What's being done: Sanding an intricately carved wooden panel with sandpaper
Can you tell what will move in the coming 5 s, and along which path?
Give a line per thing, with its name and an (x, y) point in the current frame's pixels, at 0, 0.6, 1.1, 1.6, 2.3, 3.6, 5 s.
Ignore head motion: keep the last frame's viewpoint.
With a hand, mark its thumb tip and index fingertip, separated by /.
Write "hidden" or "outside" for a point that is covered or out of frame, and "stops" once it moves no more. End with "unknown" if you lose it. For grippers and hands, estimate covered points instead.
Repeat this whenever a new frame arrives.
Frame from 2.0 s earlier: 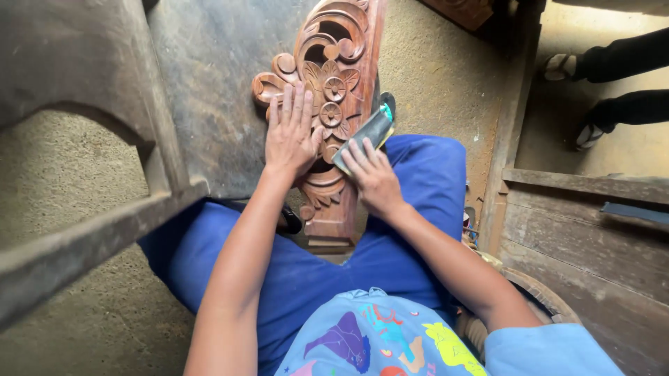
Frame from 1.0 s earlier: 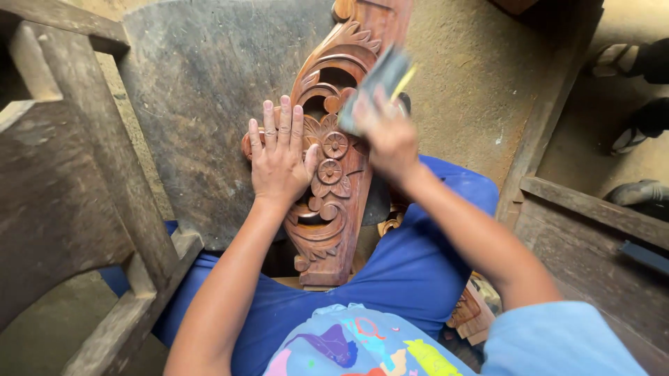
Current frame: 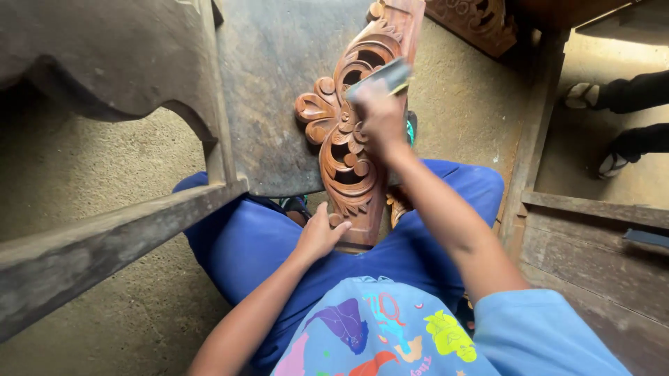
carved reddish wooden panel: (355, 113) (370, 106) (363, 115) (349, 116) (344, 94) (342, 94) (352, 94)
folded dark gray sandpaper: (379, 81) (331, 97) (341, 162) (346, 165) (328, 112) (315, 107) (333, 117)
left hand: (346, 226)/(323, 205) (346, 225)/(332, 213) (346, 224)/(334, 223) (335, 165)/(336, 161) (289, 118)/(281, 101) (272, 112)/(274, 99) (286, 115)/(296, 95)
right hand: (367, 101)/(351, 90) (343, 122)/(316, 115) (353, 194)/(330, 180) (343, 145)/(343, 147) (306, 116)/(294, 109) (311, 127)/(294, 120) (320, 139)/(303, 130)

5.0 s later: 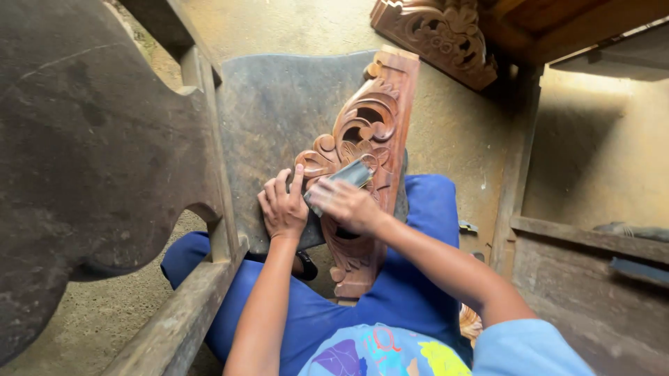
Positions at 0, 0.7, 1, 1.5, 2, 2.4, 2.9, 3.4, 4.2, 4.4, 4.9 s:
carved reddish wooden panel: (360, 162) (363, 170) (358, 174) (358, 174) (360, 175) (345, 174) (342, 176) (342, 176) (362, 185) (370, 182) (366, 181)
folded dark gray sandpaper: (341, 184) (388, 173) (400, 167) (355, 141) (373, 215) (398, 266) (369, 292) (350, 294) (355, 266) (340, 268) (317, 242)
left hand: (292, 184)/(302, 165) (297, 190)/(305, 170) (292, 190)/(300, 169) (293, 188)/(301, 169) (296, 191)/(296, 174) (365, 194)/(346, 166) (369, 270)/(374, 277) (341, 270)/(346, 265) (306, 287)/(297, 271) (293, 281)/(292, 267) (295, 272)/(289, 256)
right hand: (329, 207)/(310, 198) (368, 186)/(357, 172) (392, 177)/(378, 159) (341, 160)/(322, 150) (369, 229)/(346, 220) (413, 252)/(406, 241) (371, 275)/(376, 266) (354, 323)/(351, 306) (357, 282)/(351, 266) (331, 279)/(330, 282) (317, 271)/(318, 266)

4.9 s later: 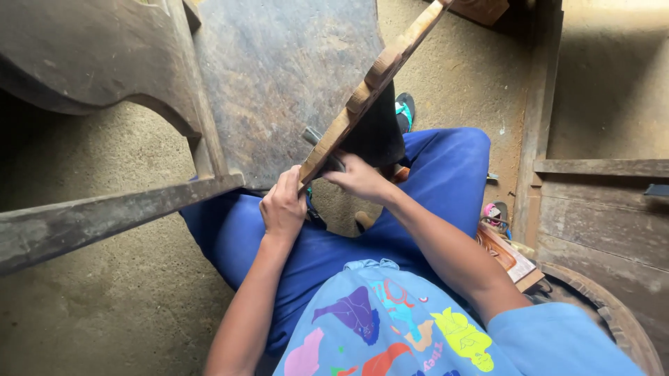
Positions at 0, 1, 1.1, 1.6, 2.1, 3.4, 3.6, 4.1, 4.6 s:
carved reddish wooden panel: (372, 92) (373, 97) (369, 95) (362, 100) (364, 93) (362, 89) (363, 101) (360, 101) hidden
folded dark gray sandpaper: (325, 150) (341, 165) (332, 153) (321, 152) (324, 160) (326, 151) (316, 147) (366, 169) (414, 136)
left hand: (307, 183)/(299, 165) (302, 182)/(299, 161) (300, 181)/(298, 161) (295, 180)/(301, 157) (300, 175)/(294, 162) (292, 177)/(293, 158) (295, 180)/(298, 160) (294, 185)/(267, 164) unknown
right hand: (326, 178)/(328, 175) (339, 180)/(335, 170) (326, 167)/(321, 153) (326, 175)/(320, 165) (325, 173)/(314, 155) (319, 169)/(328, 168) (322, 176)/(325, 165) (369, 188)/(363, 163) (395, 169)/(406, 133)

